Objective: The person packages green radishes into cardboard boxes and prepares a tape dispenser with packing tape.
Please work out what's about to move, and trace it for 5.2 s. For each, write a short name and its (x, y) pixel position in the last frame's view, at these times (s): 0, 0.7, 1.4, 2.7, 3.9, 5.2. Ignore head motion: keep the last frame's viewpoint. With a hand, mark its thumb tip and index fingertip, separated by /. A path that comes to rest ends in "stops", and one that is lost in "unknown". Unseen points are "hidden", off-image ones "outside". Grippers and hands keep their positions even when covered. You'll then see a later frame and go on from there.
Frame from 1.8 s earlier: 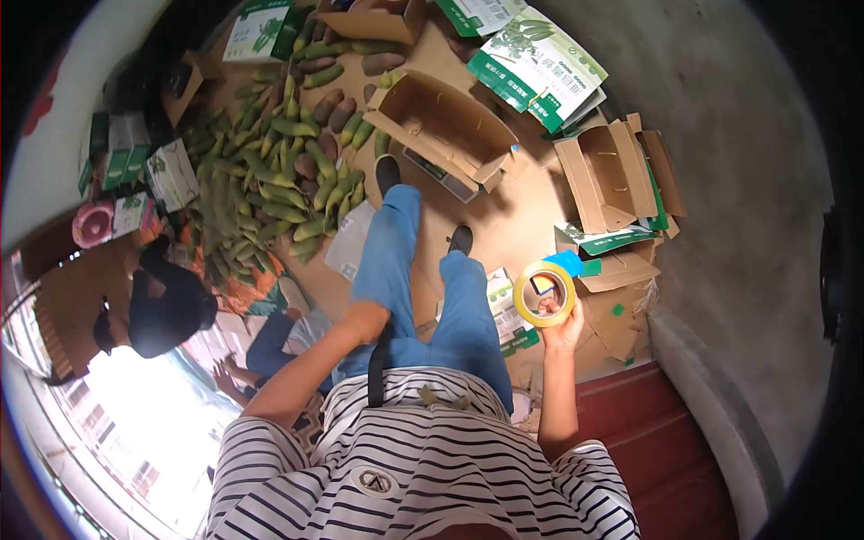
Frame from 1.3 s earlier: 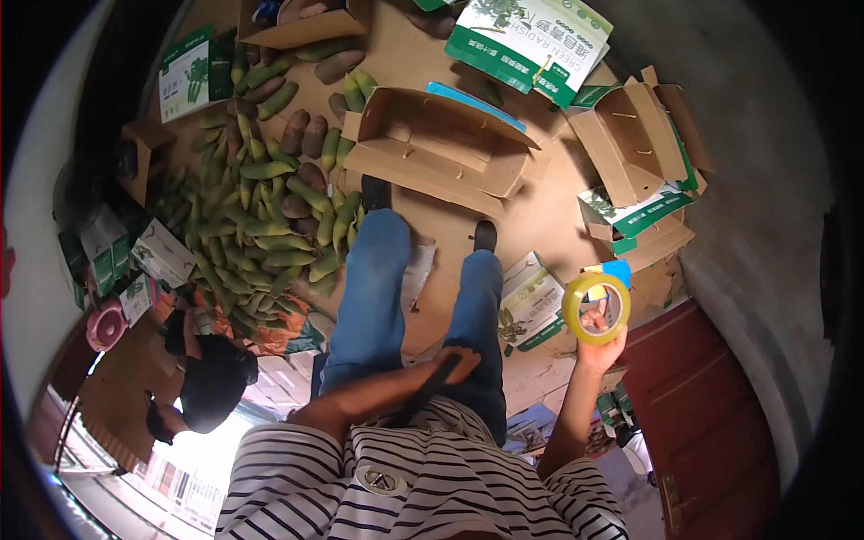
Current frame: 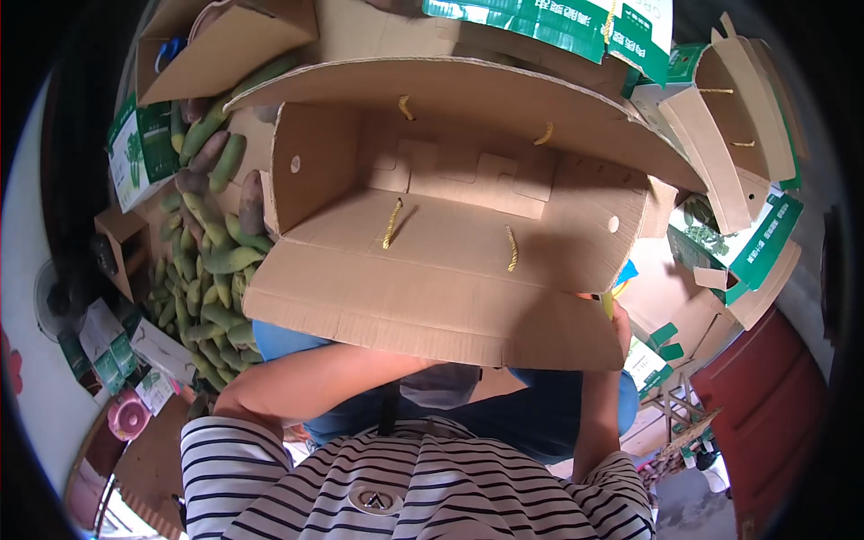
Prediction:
yellow packing tape roll: (607, 306) (530, 354) (592, 458) (646, 469) (639, 439) (552, 523)
blue and orange tape dispenser: (622, 277) (575, 327) (666, 418) (624, 298) stops
open cardboard box with yellow rope handles: (715, 138) (715, 138) (715, 138) (715, 138) (724, 195) (717, 254)
left hand: (506, 320)/(517, 293) (498, 354)/(500, 332) (550, 477)/(581, 488) (620, 502)/(649, 445) (614, 478)/(626, 434) (534, 502)/(579, 524)
right hand: (613, 298)/(596, 282) (580, 354)/(567, 342) (636, 470)/(650, 434) (667, 321)/(660, 306) (696, 270)/(696, 261) (536, 511)/(590, 538)

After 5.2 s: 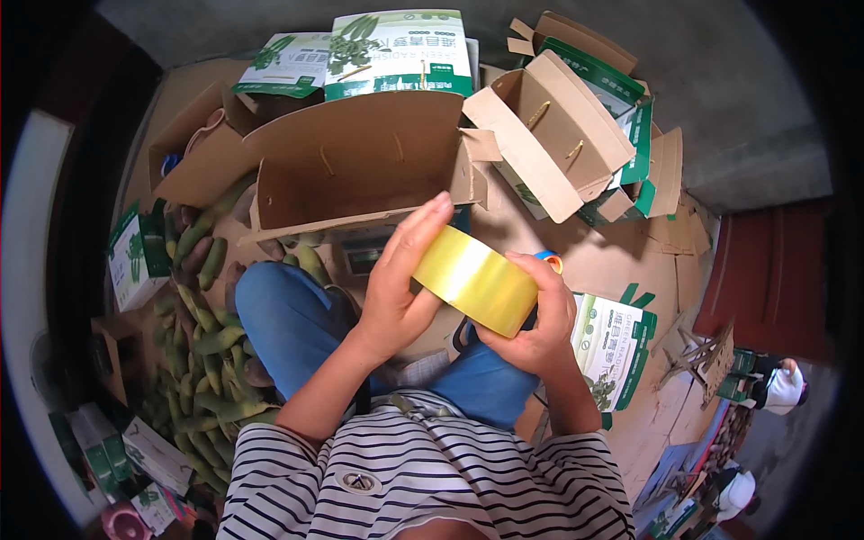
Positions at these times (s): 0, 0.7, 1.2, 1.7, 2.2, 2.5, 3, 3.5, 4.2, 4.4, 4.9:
yellow packing tape roll: (475, 281) (469, 292) (458, 305) (458, 301) (458, 279) (459, 287) (464, 295) (467, 307) (466, 305) (466, 310) (476, 312)
left hand: (445, 272)/(450, 207) (459, 332)/(453, 266) (428, 319)/(440, 300) (442, 305)/(440, 303) (454, 300)/(446, 283) (458, 304)/(453, 290) (458, 305)/(456, 296) (453, 309)/(459, 299) (465, 327)/(456, 306) (468, 327)/(460, 310) (477, 324)/(471, 314)
right hand: (477, 315)/(512, 254) (461, 321)/(503, 269) (475, 337)/(486, 262) (472, 320)/(466, 246) (490, 305)/(491, 284) (496, 302)/(501, 291) (502, 294)/(506, 287) (508, 304)/(503, 293) (500, 321)/(514, 310) (499, 319)/(513, 311) (511, 322)/(522, 313)

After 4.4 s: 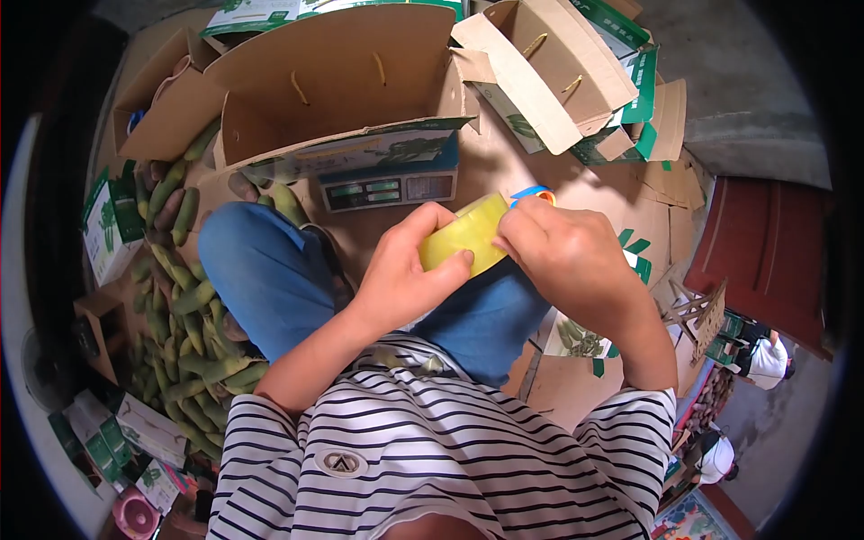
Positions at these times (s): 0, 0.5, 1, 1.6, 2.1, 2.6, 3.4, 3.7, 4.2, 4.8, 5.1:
yellow packing tape roll: (464, 238) (476, 241) (475, 246) (476, 248) (469, 240) (471, 243) (500, 270) (507, 267) (503, 279) (515, 272) (514, 273)
left hand: (467, 259)/(457, 239) (477, 255)/(470, 244) (474, 257)/(468, 245) (475, 257)/(469, 247) (467, 247)/(462, 241) (474, 257)/(467, 246) (513, 320)/(497, 263) (507, 308)/(509, 237) (508, 325)/(511, 253) (509, 316)/(510, 245) (503, 314)/(509, 244)
right hand: (505, 250)/(523, 240) (518, 254)/(532, 243) (522, 246)/(524, 235) (527, 249)/(525, 237) (516, 240)/(520, 233) (518, 255)/(516, 247) (549, 267)/(560, 259) (550, 265)/(559, 259) (537, 290)/(558, 279) (551, 255)/(570, 265) (555, 260)/(567, 267)

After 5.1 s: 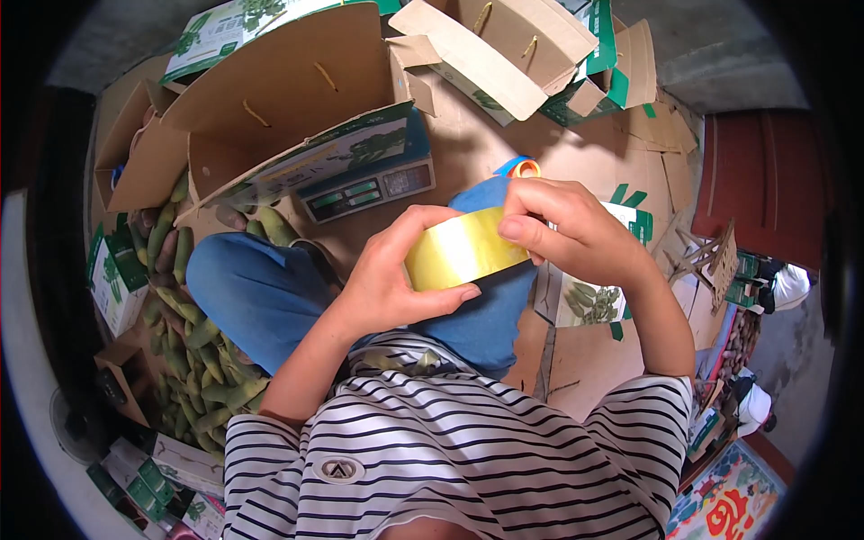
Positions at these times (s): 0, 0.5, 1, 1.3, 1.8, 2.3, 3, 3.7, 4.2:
yellow packing tape roll: (466, 250) (480, 240) (461, 241) (407, 216) (338, 250) (277, 293) (231, 303) (261, 259) (272, 281)
left hand: (467, 295)/(457, 221) (480, 288)/(472, 206) (452, 237)/(447, 234) (387, 219)/(398, 210) (312, 255)/(332, 243) (261, 298)/(279, 283) (203, 295)/(218, 284) (249, 275)/(264, 252) (255, 275)/(271, 266)
right hand: (502, 226)/(524, 232) (497, 252)/(486, 203) (479, 226)/(463, 209) (408, 197)/(405, 186) (330, 231)/(336, 215) (255, 291)/(264, 269) (164, 244)/(200, 268) (290, 237)/(274, 229) (290, 251)/(281, 246)

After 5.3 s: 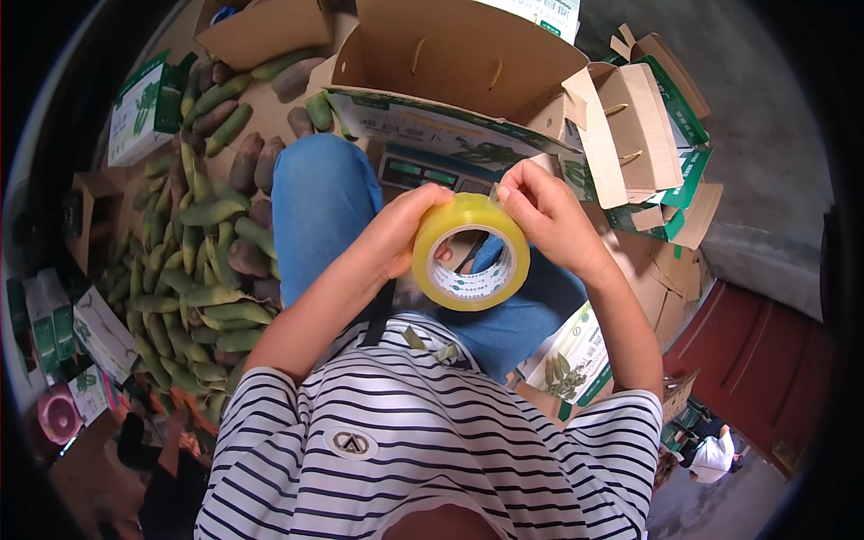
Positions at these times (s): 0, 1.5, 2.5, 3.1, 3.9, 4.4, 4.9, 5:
yellow packing tape roll: (470, 252) (444, 193) (461, 219) (453, 222) (436, 194) (446, 208) (465, 259) (458, 261)
left hand: (446, 190)/(457, 210) (457, 187)/(479, 181) (462, 180)/(489, 214) (436, 169)/(467, 192) (435, 165)/(449, 166) (461, 190)/(470, 193) (453, 221)/(463, 230) (450, 231)/(443, 234)
right hand: (502, 190)/(509, 199) (491, 201)/(490, 202) (496, 246)/(502, 243) (495, 268)/(505, 263) (494, 248)/(493, 260) (536, 236)/(521, 234) (537, 217)/(529, 209) (539, 217)/(530, 207)

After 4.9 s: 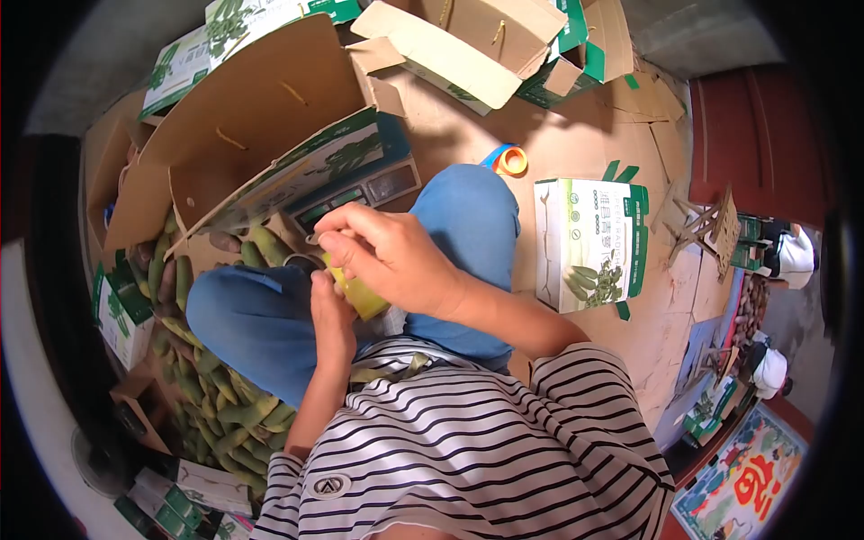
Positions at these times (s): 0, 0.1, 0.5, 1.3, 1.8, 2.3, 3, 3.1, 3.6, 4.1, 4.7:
yellow packing tape roll: (358, 288) (358, 291) (377, 317) (378, 286) (370, 269) (358, 243) (359, 231) (357, 232) (353, 244) (339, 255) (326, 258)
blue and orange tape dispenser: (505, 161) (505, 161) (505, 161) (505, 161) (505, 161) (505, 161) (500, 164) (502, 165) (565, 158) (520, 162) (525, 137)
left hand: (315, 272)/(343, 262) (322, 279)/(335, 275) (368, 289)/(362, 265) (374, 273)/(376, 264) (347, 254)/(359, 254) (338, 239)/(339, 238) (338, 232)/(338, 230) (336, 233)/(336, 231) (327, 248)/(330, 242) (314, 260)/(317, 250) (303, 261)/(306, 249)
right hand: (328, 241)/(328, 232) (330, 239)/(328, 230) (329, 232)/(330, 222) (503, 120)/(493, 106) (540, 192)/(533, 194) (522, 179)/(523, 174) (487, 156)/(503, 161) (492, 159)/(505, 158) (602, 133)/(571, 126) (549, 132)/(530, 140) (544, 132)/(527, 116)

